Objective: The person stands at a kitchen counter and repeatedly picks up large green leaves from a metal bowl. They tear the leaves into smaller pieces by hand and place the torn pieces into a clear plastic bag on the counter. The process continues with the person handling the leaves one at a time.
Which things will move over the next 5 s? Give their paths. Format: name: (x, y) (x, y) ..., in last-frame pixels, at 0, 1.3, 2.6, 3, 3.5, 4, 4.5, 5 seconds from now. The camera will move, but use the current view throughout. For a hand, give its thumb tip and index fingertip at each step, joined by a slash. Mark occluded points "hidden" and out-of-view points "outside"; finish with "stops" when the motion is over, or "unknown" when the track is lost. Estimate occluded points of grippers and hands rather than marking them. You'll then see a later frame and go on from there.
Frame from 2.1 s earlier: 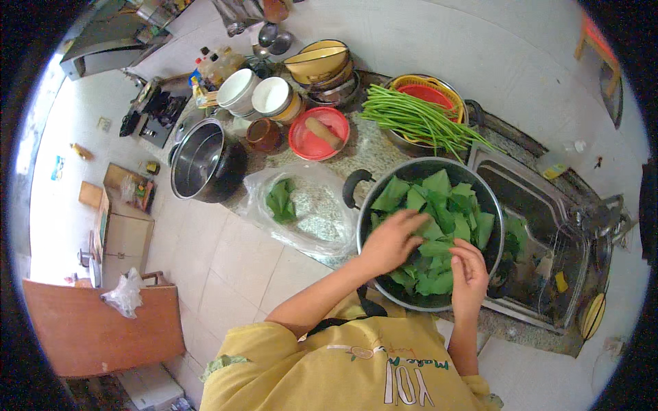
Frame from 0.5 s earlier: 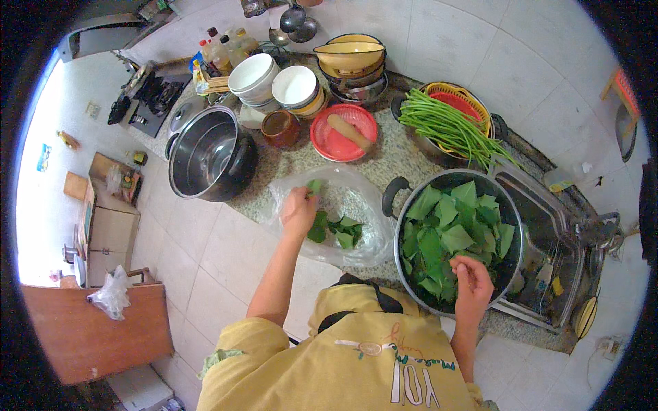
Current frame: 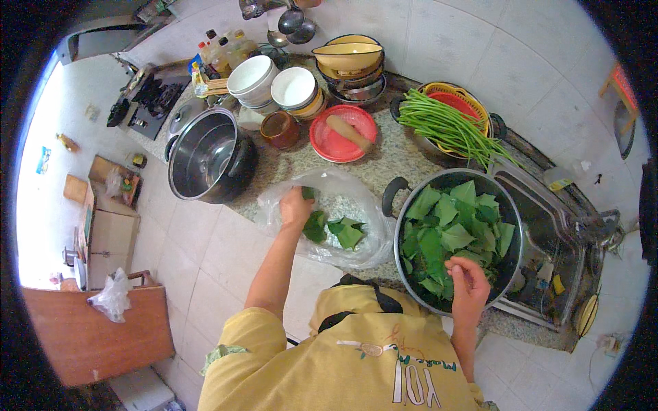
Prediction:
green leaf: (307, 193) (434, 260) (560, 254) (551, 262) (550, 253) (541, 242) stops
left hand: (311, 196)/(302, 191) (418, 259)/(421, 238) (554, 250)/(566, 241) (557, 245)/(557, 239) (555, 241)/(553, 235) (543, 229)/(541, 226) stops
right hand: (456, 267)/(455, 260) (447, 271)/(439, 247) (564, 256)/(564, 251) (563, 259)/(564, 256) (539, 263)/(548, 257) (571, 269)/(565, 268) (565, 262)/(549, 267) (556, 260)/(533, 254)

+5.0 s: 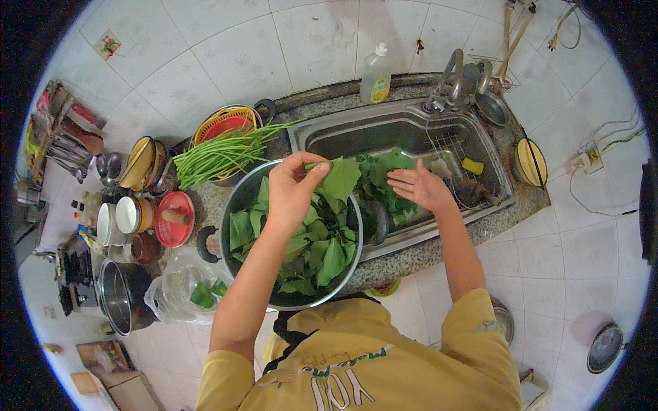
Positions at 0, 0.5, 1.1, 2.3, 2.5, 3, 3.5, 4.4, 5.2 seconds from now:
green leaf: (340, 178) (353, 178) (340, 193) (249, 258) (249, 268) (242, 254) (229, 257) hidden hidden
green leaf: (203, 296) (203, 296) (203, 296) (203, 296) (203, 296) (203, 296) (203, 296) (212, 297) (215, 278)
left hand: (326, 166)/(325, 165) (338, 168)/(336, 166) (326, 189)/(325, 182) (215, 260)/(210, 232) (228, 254)/(224, 229) (221, 283)/(210, 274) (240, 283)/(208, 235) (207, 295)/(207, 285) (208, 275)/(203, 265)
right hand: (422, 158)/(395, 174) (454, 162)/(447, 203) (389, 182)/(387, 183) (272, 246)/(266, 232) (266, 252)/(263, 243) (270, 269)/(256, 269) (260, 272)/(251, 274) (315, 227)/(316, 215) (238, 288)/(229, 242)

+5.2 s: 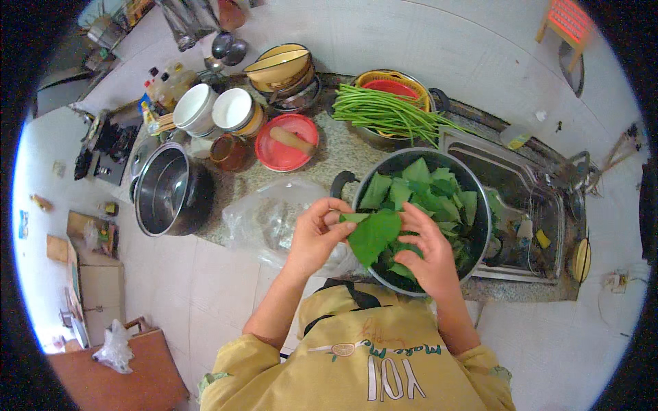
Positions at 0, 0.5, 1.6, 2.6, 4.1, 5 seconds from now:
green leaf: (373, 234) (400, 250) (413, 246) hidden hidden hidden
green leaf: (314, 238) (314, 238) (314, 238) (319, 239) (401, 243) (419, 249)
left hand: (351, 225)/(351, 212) (375, 221)/(383, 223) (378, 260)/(378, 265) (302, 238)/(312, 225) (383, 235)/(388, 236) (409, 263)/(408, 246)
right hand: (393, 255)/(406, 207) (415, 240)/(412, 218) (425, 269)/(426, 272) (454, 218)/(453, 214) (424, 226)/(411, 247) (438, 223)/(436, 248)

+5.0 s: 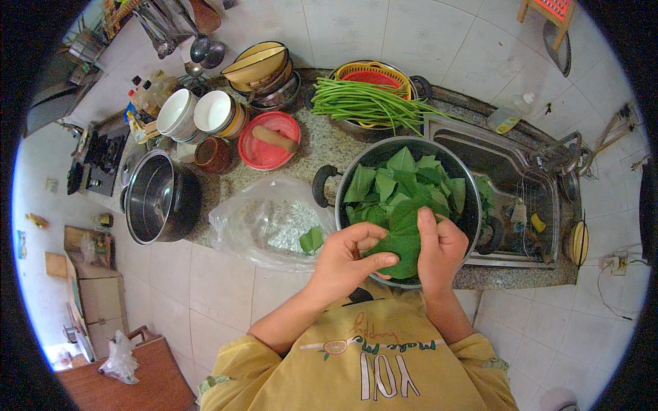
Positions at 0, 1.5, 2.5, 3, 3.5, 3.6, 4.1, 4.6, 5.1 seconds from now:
green leaf: (311, 240) (311, 240) (315, 239) (354, 230) (378, 243) (382, 245) (375, 248) (381, 244) hidden
left hand: (393, 255)/(391, 238) (381, 262)/(375, 259) (311, 243)/(307, 231) (320, 241)/(326, 237) (345, 243)/(349, 241) (345, 243)/(351, 240) (386, 240)/(374, 209) (373, 218)/(369, 221) (389, 252)/(388, 251)
right hand: (421, 212)/(421, 238) (408, 253)/(414, 246) (468, 196)/(465, 188) (387, 232)/(381, 204) (401, 229)/(394, 214) (407, 226)/(398, 214) (395, 233)/(393, 225) (389, 238)/(391, 224) (451, 207)/(453, 208)

